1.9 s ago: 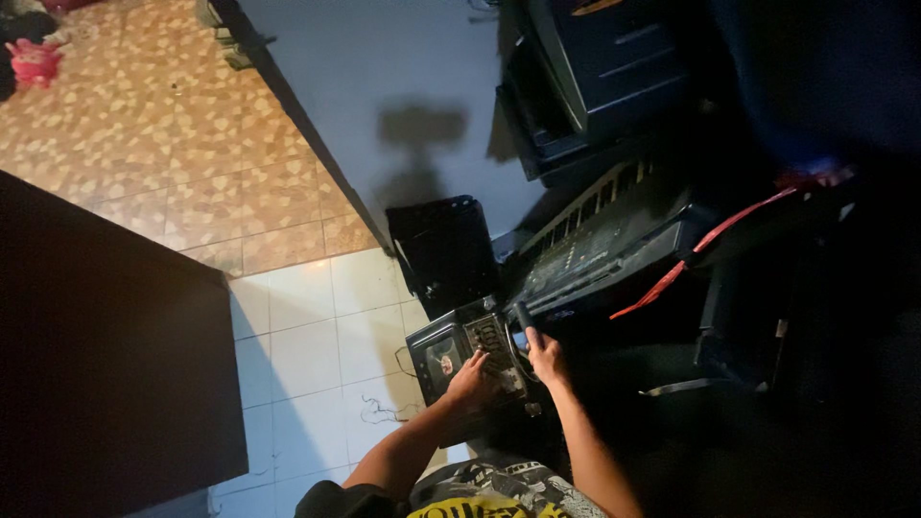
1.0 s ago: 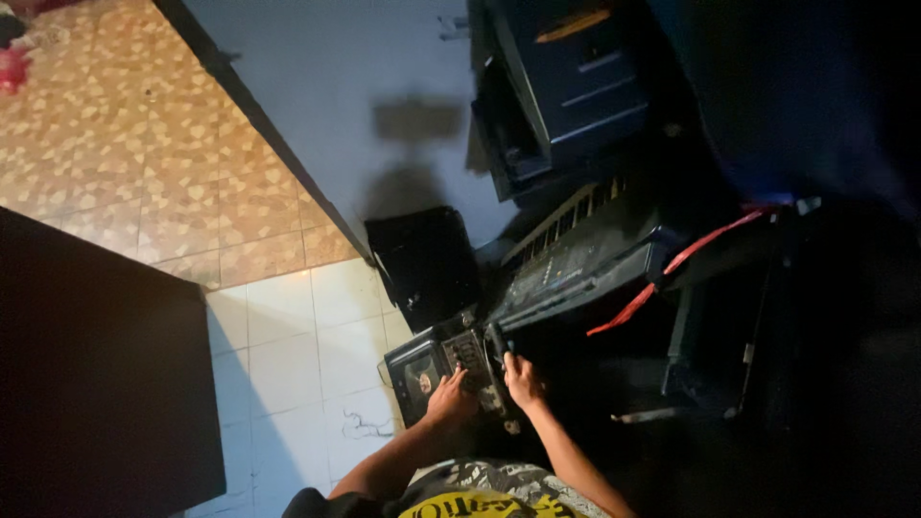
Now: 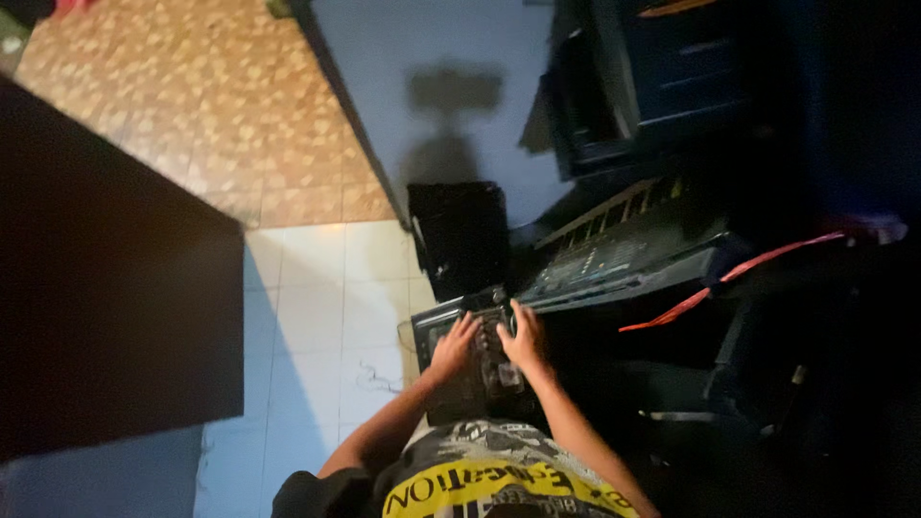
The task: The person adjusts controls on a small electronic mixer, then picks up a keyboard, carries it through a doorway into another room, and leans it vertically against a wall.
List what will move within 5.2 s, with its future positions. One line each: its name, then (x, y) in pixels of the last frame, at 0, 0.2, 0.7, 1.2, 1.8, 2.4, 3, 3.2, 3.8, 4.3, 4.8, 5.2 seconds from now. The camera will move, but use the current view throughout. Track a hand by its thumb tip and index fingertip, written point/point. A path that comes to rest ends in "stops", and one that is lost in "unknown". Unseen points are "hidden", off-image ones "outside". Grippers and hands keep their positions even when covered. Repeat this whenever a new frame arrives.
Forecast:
left hand: (480, 351)/(482, 313) (448, 327)/(440, 289) (308, 343)/(277, 314) (163, 424)/(114, 404) (140, 374)/(95, 354) (181, 233)/(146, 204) (205, 162)/(177, 131) (192, 132)/(171, 102) (157, 42)/(130, 10) outside outside outside
right hand: (497, 322)/(513, 295) (480, 299)/(490, 272) (370, 305)/(379, 266) (203, 374)/(193, 339) (158, 338)/(145, 305) (213, 203)/(209, 170) (238, 140)/(239, 109) (221, 111)/(223, 81) (172, 25)/outside outside outside outside

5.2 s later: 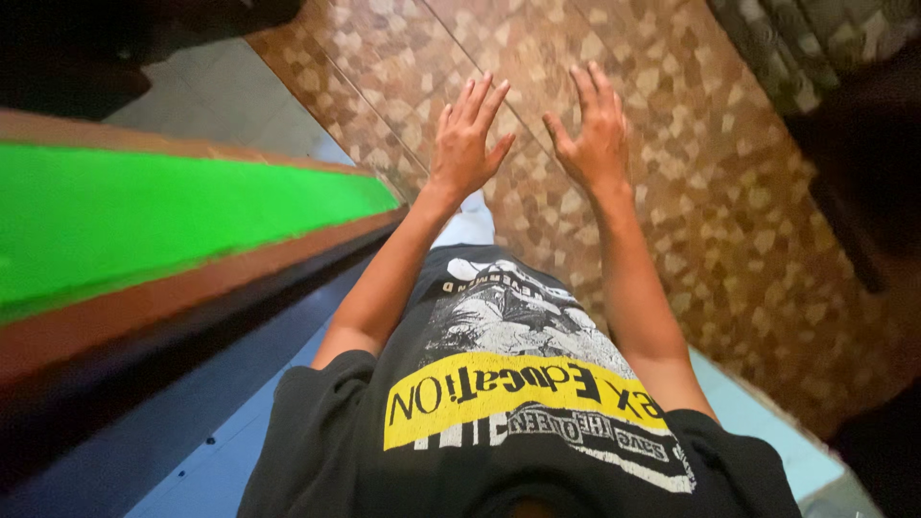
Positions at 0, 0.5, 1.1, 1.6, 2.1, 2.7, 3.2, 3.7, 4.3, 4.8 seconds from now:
left hand: (511, 136)/(503, 82) outside outside outside outside outside outside outside outside outside
right hand: (547, 120)/(575, 71) outside outside outside outside outside outside outside outside outside

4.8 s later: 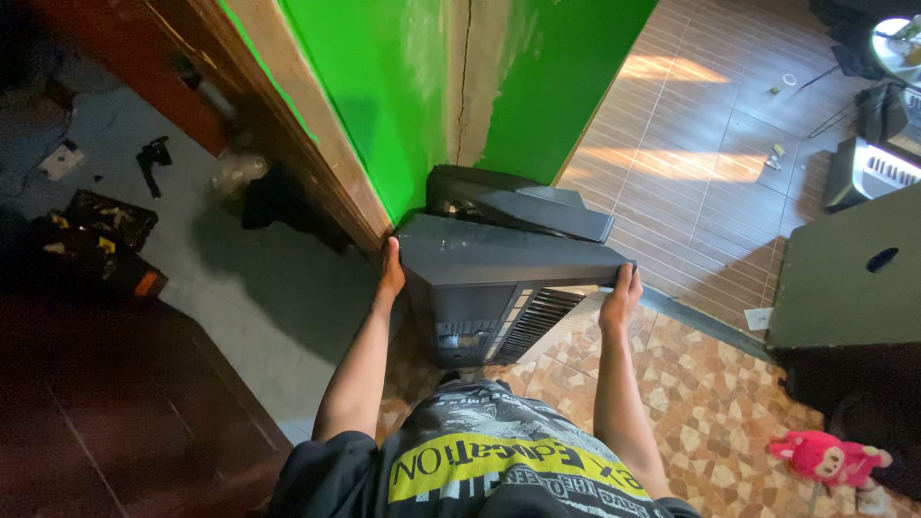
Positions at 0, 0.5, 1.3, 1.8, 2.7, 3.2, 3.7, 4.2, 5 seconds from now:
dark gray electronic keyboard: (504, 285) (501, 284) (505, 304) (501, 324) (494, 345) (496, 361) (496, 364) (506, 380) (509, 389)
left hand: (394, 231)/(393, 217) (403, 249)/(396, 216) (373, 264)/(403, 259) (366, 303)/(391, 291) (352, 372)/(381, 353) (360, 400)/(371, 380) (358, 422)/(381, 401) (383, 467)/(406, 441) (402, 495)/(418, 457)
right hand: (630, 263)/(621, 263) (639, 262)/(622, 261) (630, 287)/(613, 277) (625, 280)/(608, 274) (592, 273)/(583, 279) (587, 267)/(577, 274) (570, 263)/(563, 280) (572, 266)/(549, 270) (563, 268)/(545, 274)

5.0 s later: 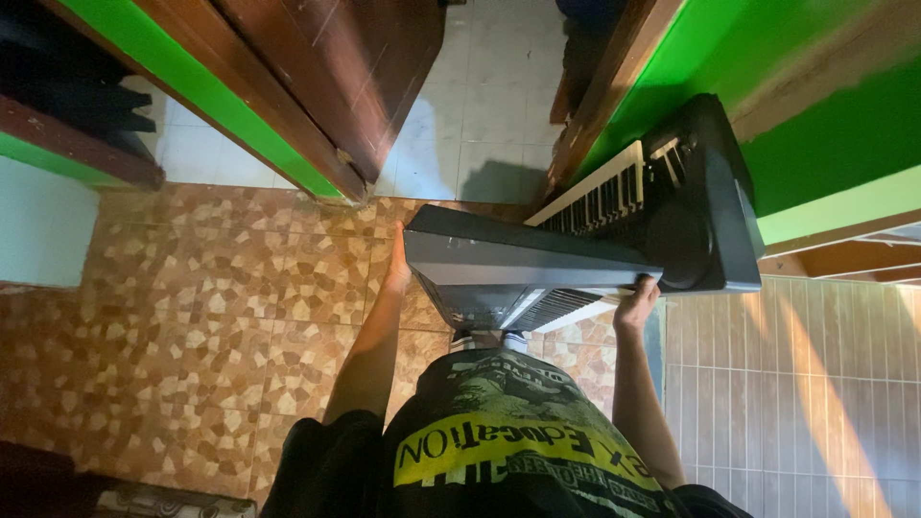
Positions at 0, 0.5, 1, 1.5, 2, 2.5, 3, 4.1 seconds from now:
dark gray electronic keyboard: (514, 273) (515, 272) (516, 280) (516, 284) (505, 298) (482, 289) (427, 284) (331, 257)
left hand: (396, 218)/(426, 224) (396, 218)/(419, 221) (398, 228)/(425, 228) (416, 249)/(422, 236) (389, 260)/(412, 256) (357, 259)/(384, 255) (296, 303)/(322, 292) (222, 359)/(239, 334)
right hand: (657, 271)/(638, 267) (655, 273)/(640, 265) (667, 293)/(660, 265) (666, 290)/(650, 268) (651, 299)/(637, 288) (629, 282)/(618, 269) (559, 226)/(544, 217) (408, 133)/(399, 134)

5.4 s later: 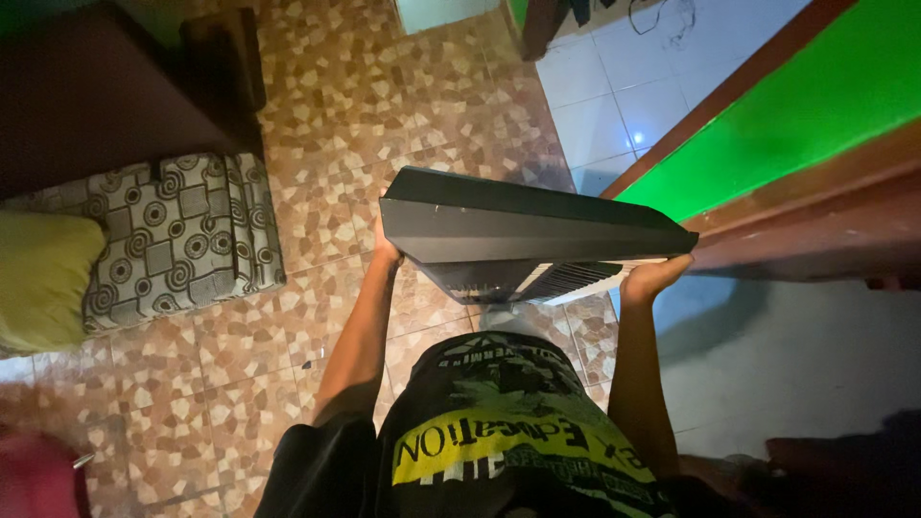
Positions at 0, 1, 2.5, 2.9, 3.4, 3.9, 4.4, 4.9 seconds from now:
dark gray electronic keyboard: (522, 237) (521, 153) (574, 4) outside outside outside outside outside
left hand: (381, 192)/(409, 192) (382, 123)/(401, 118) outside outside outside outside outside outside
right hand: (687, 249)/(672, 225) (684, 147)/(678, 132) (723, 18)/(716, 16) outside/(743, 4) (791, 5)/(781, 6) outside outside outside

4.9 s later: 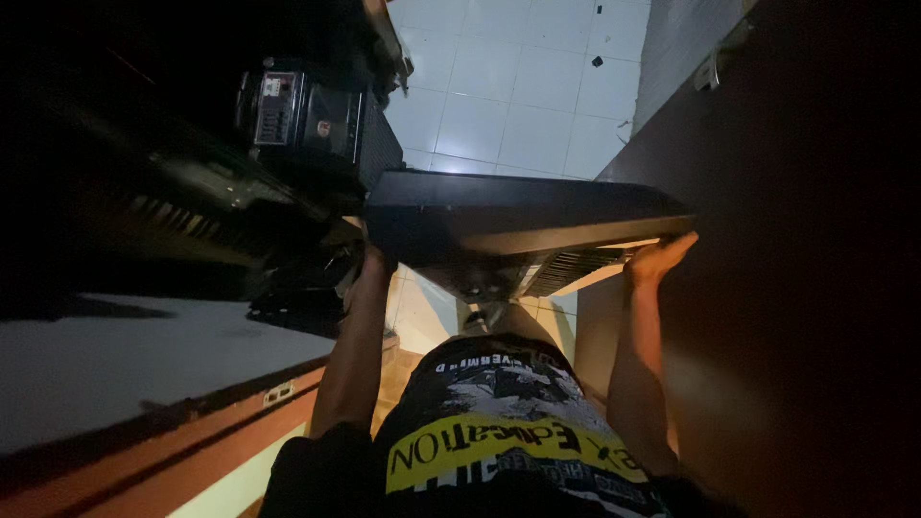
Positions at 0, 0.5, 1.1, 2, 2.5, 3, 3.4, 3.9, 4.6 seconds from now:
dark gray electronic keyboard: (518, 235) (518, 169) (515, 104) outside outside outside outside outside outside
left hand: (372, 214)/(387, 204) (376, 151)/(392, 142) (389, 69)/(408, 68) outside outside outside outside outside outside
right hand: (670, 234)/(671, 220) (674, 149)/(672, 144) (666, 72)/(667, 72) outside outside outside outside outside outside

